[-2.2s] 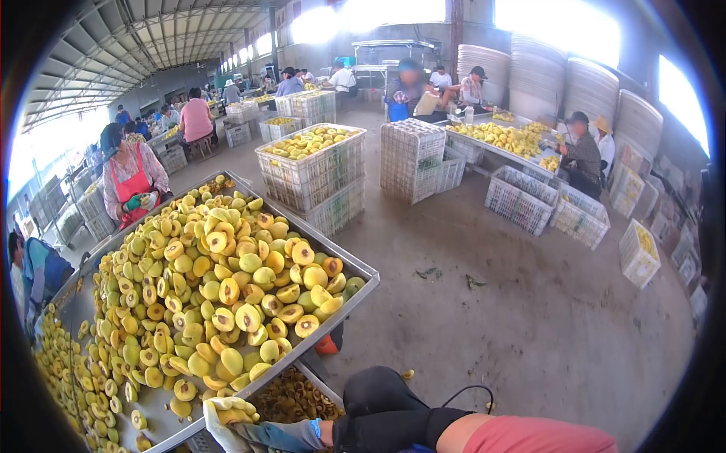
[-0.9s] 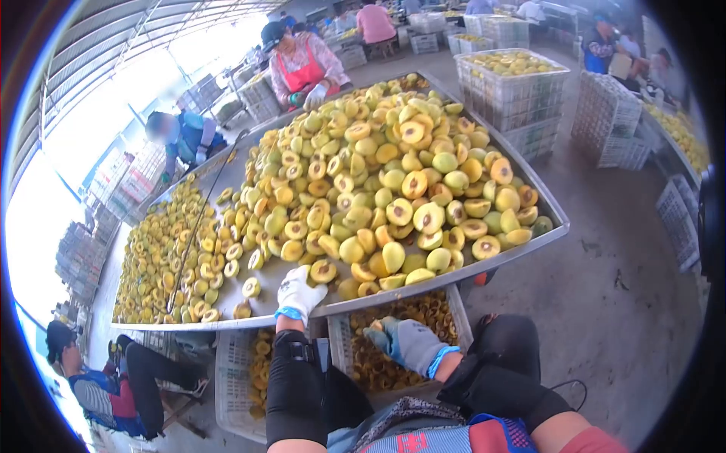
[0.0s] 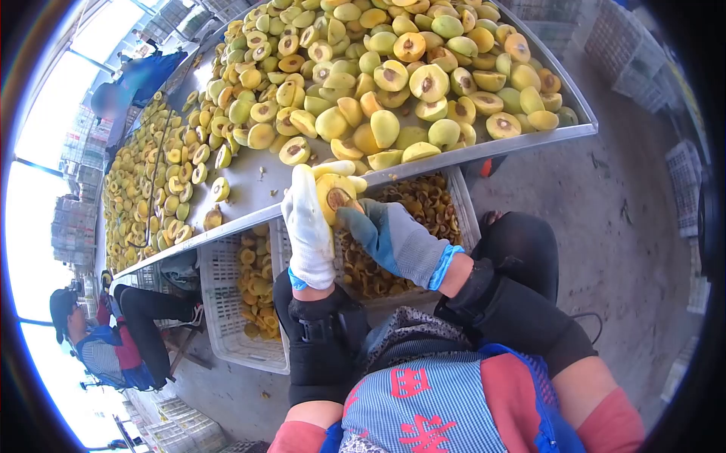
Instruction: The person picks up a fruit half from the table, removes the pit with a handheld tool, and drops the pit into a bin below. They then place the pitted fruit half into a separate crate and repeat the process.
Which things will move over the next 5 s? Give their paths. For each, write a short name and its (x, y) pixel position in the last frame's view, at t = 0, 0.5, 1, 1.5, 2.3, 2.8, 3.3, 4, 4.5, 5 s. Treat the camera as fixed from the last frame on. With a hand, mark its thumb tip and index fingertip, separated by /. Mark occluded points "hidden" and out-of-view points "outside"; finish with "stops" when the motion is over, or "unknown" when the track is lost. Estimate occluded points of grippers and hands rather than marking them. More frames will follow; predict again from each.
metal pitting tool with wooden handle: (353, 205) (355, 221) (357, 240) (356, 186) (344, 191) (341, 209) hidden hidden (362, 210) (361, 203)
yellow peach half: (335, 197) (344, 216) (209, 213) hidden hidden hidden hidden hidden hidden hidden
yellow peach half: (295, 151) (295, 151) (295, 151) (278, 144) (335, 198) (327, 207) (330, 198) (307, 236) (254, 130) hidden
yellow peach half: (304, 123) (304, 123) (304, 123) (304, 123) (304, 123) (304, 123) (304, 123) (304, 123) (304, 123) (302, 142)
left hand: (309, 171)/(337, 166) (317, 180)/(354, 182) (229, 199)/(221, 201) (296, 140)/(288, 131) (343, 182)/(326, 168) (324, 188)/(314, 174) (306, 179)/(325, 171) (270, 209)/(292, 192) (267, 147)/(250, 126) (310, 139)/(300, 136)
right hand: (342, 219)/(346, 223) (343, 232)/(360, 270) (361, 221)/(366, 274) (353, 207)/(341, 209) (348, 199)/(331, 211) (339, 224)/(331, 229) (352, 242)/(338, 227) (335, 272)/(348, 300) (365, 209)/(368, 255) (361, 218)/(350, 228)

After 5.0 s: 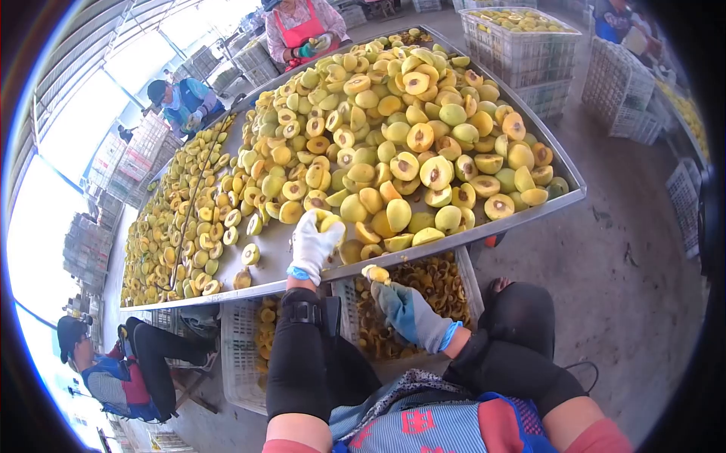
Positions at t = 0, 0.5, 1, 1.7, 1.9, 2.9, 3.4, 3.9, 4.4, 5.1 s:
metal pitting tool with wooden handle: (378, 279) (367, 278) (370, 293) (374, 316) (368, 294) (374, 263) (365, 279) (366, 303) (376, 309) (379, 294)
yellow peach half: (329, 223) (355, 274) (363, 279) (310, 296) (242, 284) hidden hidden hidden hidden hidden
yellow peach half: hidden hidden hidden hidden hidden (354, 263) (362, 273) (365, 285) (328, 285) hidden
left hand: (336, 222)/(328, 218) (374, 270)/(363, 253) (340, 263)/(361, 257) (285, 279)/(303, 270) (257, 282)/(251, 283) (363, 261)/(342, 240) (337, 255)/(354, 248) (355, 256)/(379, 256) (301, 261)/(319, 248) (367, 229)/(356, 198)
right hand: (378, 291)/(368, 299) (370, 291)/(364, 298) (363, 301)/(356, 309) (381, 302)/(385, 344) (377, 292)/(375, 328) (372, 276)/(371, 277) (365, 286)/(356, 302) (372, 289)/(380, 333) (381, 295)/(384, 340) (380, 294)/(376, 305)

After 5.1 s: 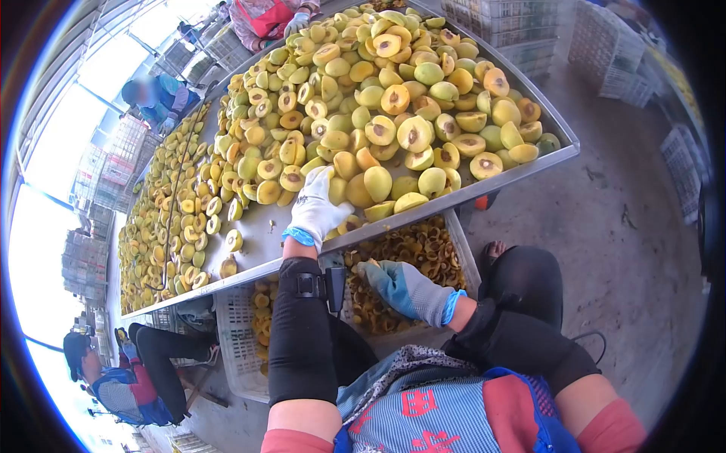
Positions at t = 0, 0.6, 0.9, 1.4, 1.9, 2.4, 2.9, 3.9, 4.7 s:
metal pitting tool with wooden handle: (363, 268) (358, 237) (350, 246) (353, 257) (344, 274) (334, 293) (363, 267) (348, 246) (348, 252)
yellow peach half: (323, 176) (340, 228) (341, 242) (346, 253) (347, 261) (323, 269) (225, 242) hidden hidden
yellow peach half: (292, 179) (292, 179) (292, 179) (292, 179) (292, 179) (292, 179) (292, 179) (323, 244) (336, 246)
left hand: (345, 201)/(331, 169) (316, 228)/(334, 200) (310, 230)/(339, 212) (323, 242)/(346, 223) (324, 233)/(355, 241) (285, 244)/(305, 252) (235, 237)/(218, 231) (299, 224)/(300, 218) (336, 239)/(331, 222)
right hand: (363, 268)/(361, 280) (355, 249)/(351, 257) (351, 257)/(344, 268) (352, 267)/(343, 275) (348, 272)/(350, 307) (339, 296)/(357, 329) (358, 277)/(374, 272) (344, 262)/(342, 257) (342, 264)/(340, 268)

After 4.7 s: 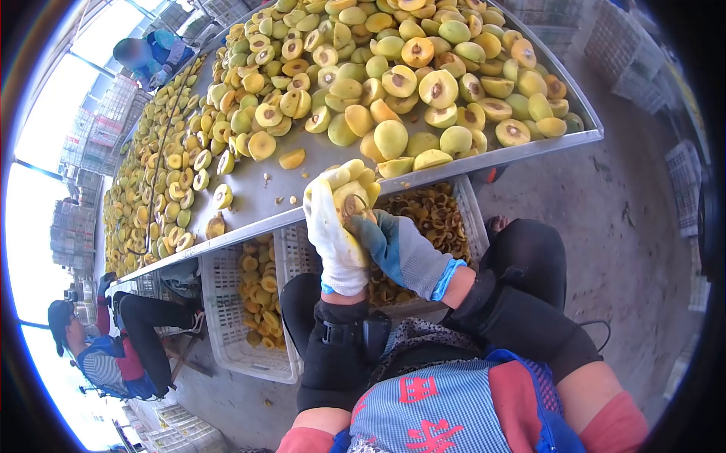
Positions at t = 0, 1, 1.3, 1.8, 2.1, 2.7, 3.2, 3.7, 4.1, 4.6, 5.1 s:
metal pitting tool with wooden handle: (361, 211) (360, 215) (369, 219) (370, 220) (371, 223) (370, 224) (366, 224) (364, 234) (363, 242) (362, 253) (367, 230)
yellow peach half: (351, 202) (358, 209) (356, 211) (361, 211) (360, 217) (362, 219) (358, 220) (361, 221) (363, 243) (197, 238) hidden
left hand: (352, 193)/(344, 173) (329, 187)/(348, 179) (359, 198)/(359, 186) (338, 183)/(363, 185) (341, 186)/(367, 192) (351, 196)/(361, 188) (334, 192)/(358, 192) (341, 196)/(375, 207) (348, 211)/(376, 231) (214, 222)/(212, 216) (331, 121)/(319, 111)
right hand: (355, 224)/(348, 230) (363, 230)/(350, 244) (362, 232)/(369, 234) (364, 233)/(365, 238) (365, 237)/(367, 239) (367, 238)/(368, 237) (361, 241)/(361, 243) (365, 250)/(357, 257) (365, 263)/(388, 306) (363, 242)/(368, 287) (364, 234)/(367, 260)

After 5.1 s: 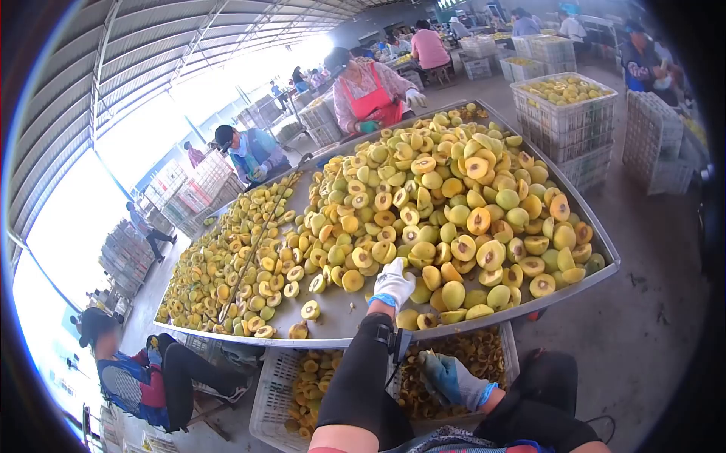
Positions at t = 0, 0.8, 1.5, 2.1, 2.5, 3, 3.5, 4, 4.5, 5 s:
metal pitting tool with wooden handle: (425, 357) (431, 335) (424, 347) (418, 366) (418, 374) (437, 342) (441, 328) (435, 331) (436, 338) (436, 343)
yellow peach half: (399, 265) (406, 334) (417, 342) (416, 353) (346, 351) hidden hidden hidden hidden hidden
yellow-green peach half: (420, 291) (420, 291) (420, 291) (420, 291) (420, 291) (427, 299) (427, 298) (432, 326) (440, 335) (446, 339)
left hand: (410, 274)/(402, 264) (407, 332)/(403, 318) (400, 328)/(421, 318) (405, 327)/(418, 344) (332, 332)/(342, 330) (430, 297)/(419, 279) (432, 302)/(422, 281) (400, 301)/(430, 303) (406, 312)/(435, 309) (416, 318)/(436, 313)
right hand: (423, 359)/(421, 377) (425, 346)/(428, 344) (420, 354)/(413, 361) (423, 359)/(429, 394) (420, 375)/(419, 398) (441, 345)/(429, 371) (441, 339)/(428, 343) (431, 341)/(427, 343) (431, 348)/(423, 352) (433, 351)/(425, 361)

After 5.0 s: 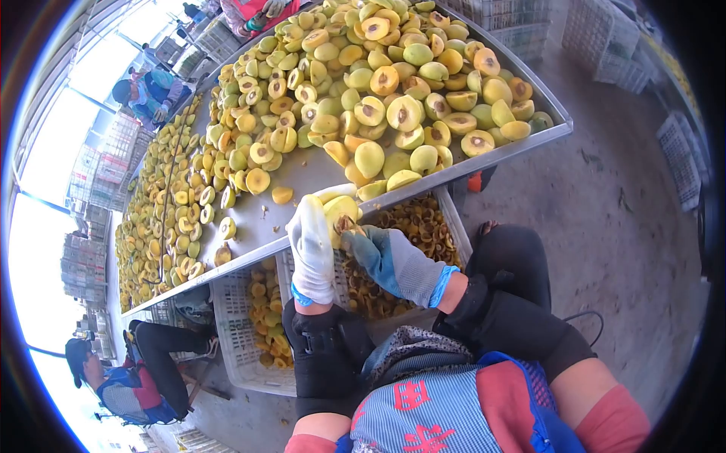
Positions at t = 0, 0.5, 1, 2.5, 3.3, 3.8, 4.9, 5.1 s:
metal pitting tool with wooden handle: (351, 228) (341, 253) (339, 260) (361, 209) (340, 216) (342, 235) (342, 254) (340, 267)
yellow-green peach half: (341, 217) (343, 234) (328, 245) hidden hidden hidden hidden hidden
yellow peach half: (337, 153) (337, 153) (337, 153) (319, 184) (332, 220) (330, 229) (337, 240) (328, 243)
left hand: (308, 198)/(340, 189) (320, 197)/(358, 216) (302, 211)/(344, 230) (318, 188)/(314, 166) (337, 210)/(329, 196) (315, 219)/(327, 204) (319, 211)/(348, 210) (314, 212)/(347, 217)
right hand: (346, 238)/(345, 254) (343, 250)/(347, 275) (343, 255)/(357, 299) (356, 222)/(358, 222) (341, 225)/(338, 251) (341, 245)/(338, 261) (345, 250)/(353, 289) (343, 248)/(363, 291)

